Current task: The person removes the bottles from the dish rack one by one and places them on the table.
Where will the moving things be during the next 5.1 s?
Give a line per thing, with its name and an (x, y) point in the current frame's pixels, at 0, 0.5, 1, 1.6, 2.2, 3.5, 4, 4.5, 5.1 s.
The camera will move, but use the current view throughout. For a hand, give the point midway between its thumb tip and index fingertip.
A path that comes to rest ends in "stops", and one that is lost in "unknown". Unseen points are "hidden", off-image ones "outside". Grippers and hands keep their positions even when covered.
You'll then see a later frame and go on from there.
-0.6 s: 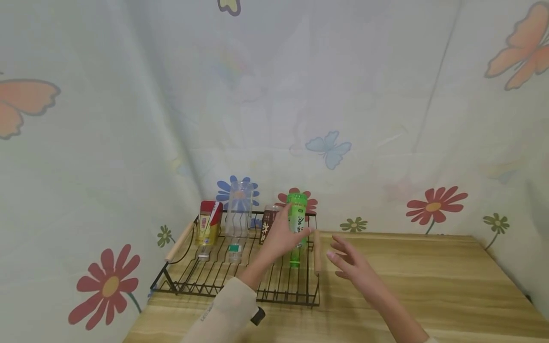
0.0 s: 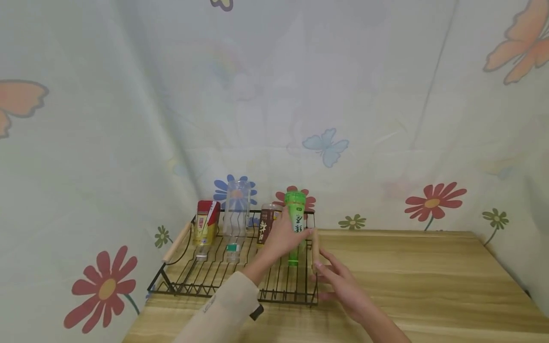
green tea bottle: (295, 225) (303, 226) (303, 227) (303, 226) (303, 226) (318, 218) (322, 227) (323, 232) (323, 231)
left hand: (296, 214) (297, 224) (297, 223) (298, 226) (297, 222) (306, 222) (312, 227) (316, 233) (316, 232)
right hand: (312, 253) (312, 253) (312, 254) (312, 254) (311, 252) (347, 212) (323, 222) (320, 233) (319, 232)

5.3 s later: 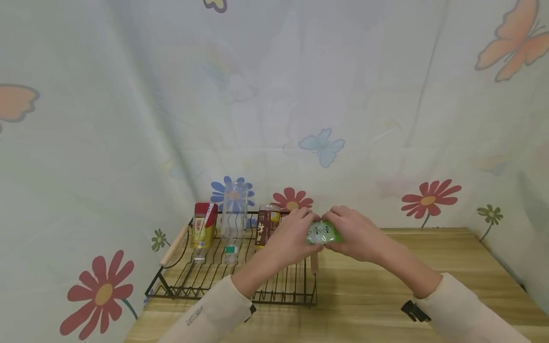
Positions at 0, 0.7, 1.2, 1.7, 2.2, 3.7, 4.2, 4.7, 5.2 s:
green tea bottle: (322, 232) (338, 227) (391, 207) (446, 201) (477, 214) (475, 239) stops
left hand: (315, 233) (292, 220) (265, 212) (259, 225) (261, 226) (261, 231) stops
right hand: (318, 233) (341, 227) (385, 211) (430, 200) (460, 209) (464, 235) (463, 237) (463, 239) (461, 242)

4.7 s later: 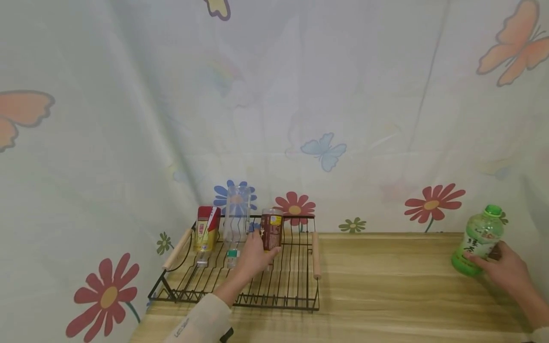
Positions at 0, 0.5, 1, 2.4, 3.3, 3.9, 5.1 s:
brown-label bottle: (271, 236) (269, 237) (270, 232) (304, 243) (313, 249) (319, 246) (317, 248)
left hand: (262, 235) (266, 237) (270, 232) (308, 240) (315, 244) stops
right hand: (467, 244) (466, 246) (481, 245) (332, 237) (322, 244) stops

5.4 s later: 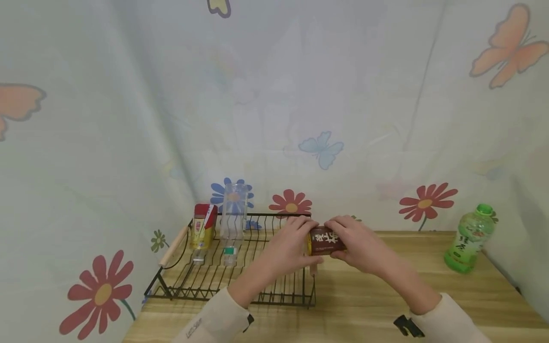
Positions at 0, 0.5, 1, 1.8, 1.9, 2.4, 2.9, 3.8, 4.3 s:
brown-label bottle: (323, 241) (338, 229) (359, 211) (406, 202) (411, 203) (428, 216) (430, 232) (431, 243) (430, 243)
left hand: (314, 239) (295, 232) (263, 213) (230, 209) (230, 212) (233, 217) (230, 222) stops
right hand: (321, 238) (337, 229) (356, 213) (394, 202) (399, 203) (417, 216) (420, 231) (422, 241) (422, 242)

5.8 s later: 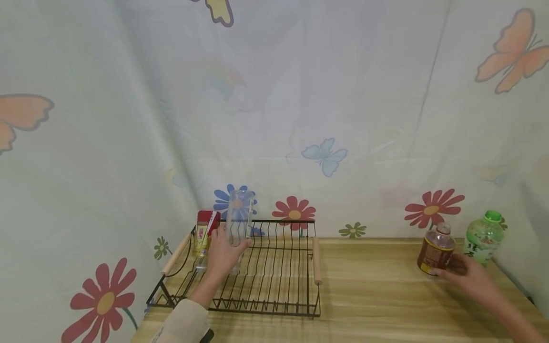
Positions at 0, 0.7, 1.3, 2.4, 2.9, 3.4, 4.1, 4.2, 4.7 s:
brown-label bottle: (436, 251) (447, 247) stops
clear plastic bottle: (238, 226) (251, 219) (299, 229) (336, 257) (338, 258) (338, 258) (342, 252) (346, 249) (371, 228)
left hand: (233, 229) (241, 224) (282, 235) (327, 255) (328, 255) (330, 255) (318, 250) (313, 248) (278, 236)
right hand: (432, 258) (446, 245) (394, 238) (340, 254) (340, 256) (339, 256) (352, 251) (357, 248) (374, 232)

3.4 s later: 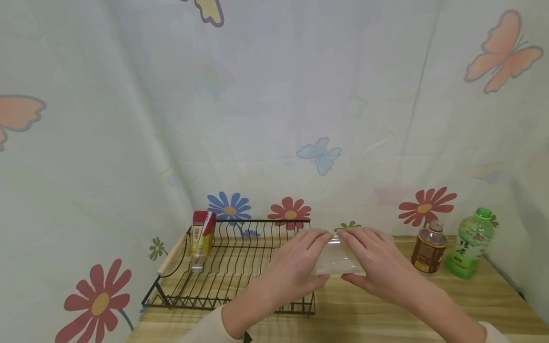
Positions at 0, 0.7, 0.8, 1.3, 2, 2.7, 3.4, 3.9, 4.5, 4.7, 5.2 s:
clear plastic bottle: (332, 256) (336, 251) (340, 248) (364, 227) (390, 223) (394, 232) (391, 238) stops
left hand: (325, 253) (312, 249) (308, 247) (273, 235) (214, 214) (199, 227) (196, 232) (199, 236) stops
right hand: (334, 254) (346, 249) (350, 247) (367, 231) (382, 226) (387, 234) (385, 241) stops

